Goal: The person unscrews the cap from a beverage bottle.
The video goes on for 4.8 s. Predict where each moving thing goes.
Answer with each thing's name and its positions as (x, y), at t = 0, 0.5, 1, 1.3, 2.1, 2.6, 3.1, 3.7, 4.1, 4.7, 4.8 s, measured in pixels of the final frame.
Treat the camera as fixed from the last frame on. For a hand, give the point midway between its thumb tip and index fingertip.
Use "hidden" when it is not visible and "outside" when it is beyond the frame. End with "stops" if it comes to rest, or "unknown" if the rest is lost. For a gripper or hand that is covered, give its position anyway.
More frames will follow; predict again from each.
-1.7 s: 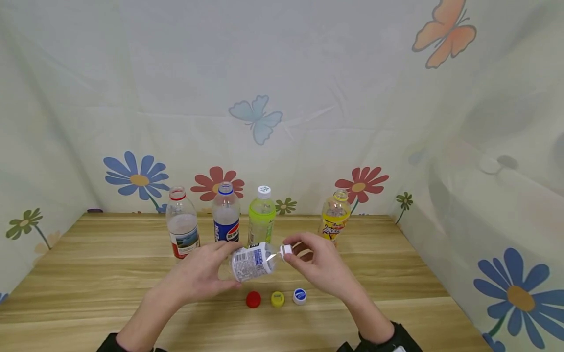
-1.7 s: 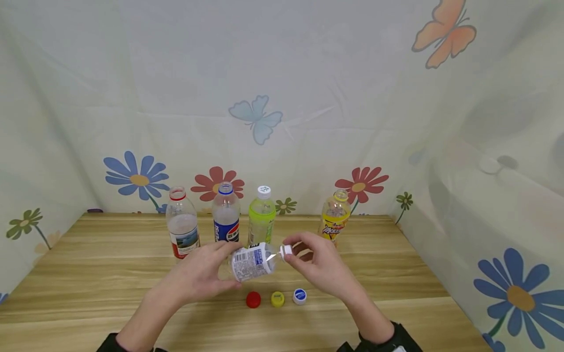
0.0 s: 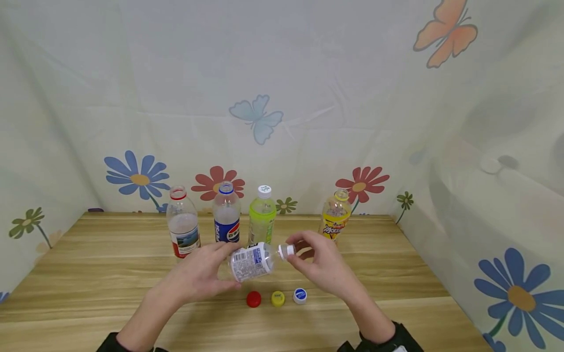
clear water bottle with white label: (244, 264) (242, 263) (242, 262) (241, 262) (242, 263) (243, 263) (245, 261) (251, 263) (255, 264) (268, 255) (273, 251)
small white water bottle cap: (290, 250) (300, 259) (313, 275) (317, 285) (319, 291) stops
left hand: (248, 263) (246, 262) (245, 261) (245, 261) (246, 262) (246, 262) (249, 260) (257, 261) stops
right hand: (291, 249) (299, 258) (315, 275) (321, 282) (322, 289) (311, 285) (290, 266) (271, 261) (269, 260) (281, 248) (285, 245)

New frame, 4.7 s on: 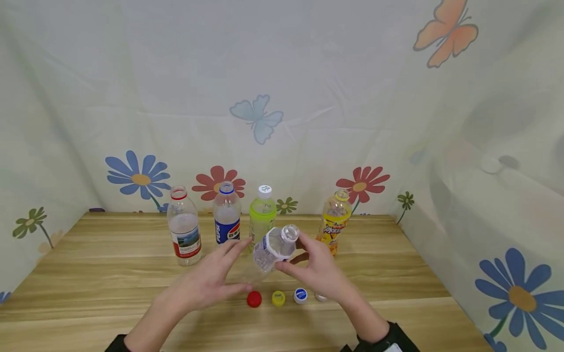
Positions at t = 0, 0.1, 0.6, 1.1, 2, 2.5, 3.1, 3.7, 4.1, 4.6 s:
clear water bottle with white label: (269, 255) (274, 250) (291, 241) (300, 235) (297, 230) stops
left hand: (259, 259) (259, 259) (255, 260) (254, 260) (258, 252) (264, 244) (265, 231) (267, 220) (270, 215) (268, 207)
right hand: (282, 248) (285, 245) (300, 233) (308, 227) (304, 217) (305, 216) (310, 222) (314, 230) (314, 232) (312, 234)

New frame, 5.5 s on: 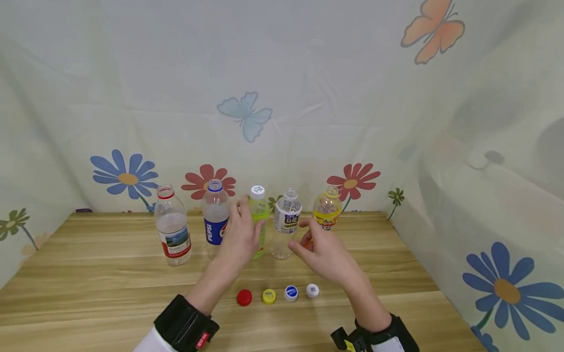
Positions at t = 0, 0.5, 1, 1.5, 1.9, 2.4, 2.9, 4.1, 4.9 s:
bottle with lime-green label: (256, 225) (254, 228) (250, 236) (241, 250) (233, 259) (226, 268) (230, 263) (226, 267) (227, 270)
white printed cap of green bottle: (257, 192) (260, 196) (262, 206) (264, 219) (269, 231) (273, 247) (278, 245) (279, 250) (276, 255)
left hand: (261, 207) (264, 211) (262, 221) (261, 233) (260, 242) (262, 256) (259, 253) (254, 260) (254, 262)
right hand: (297, 234) (296, 234) (293, 235) (286, 233) (276, 233) (271, 245) (277, 243) (280, 249) (278, 255)

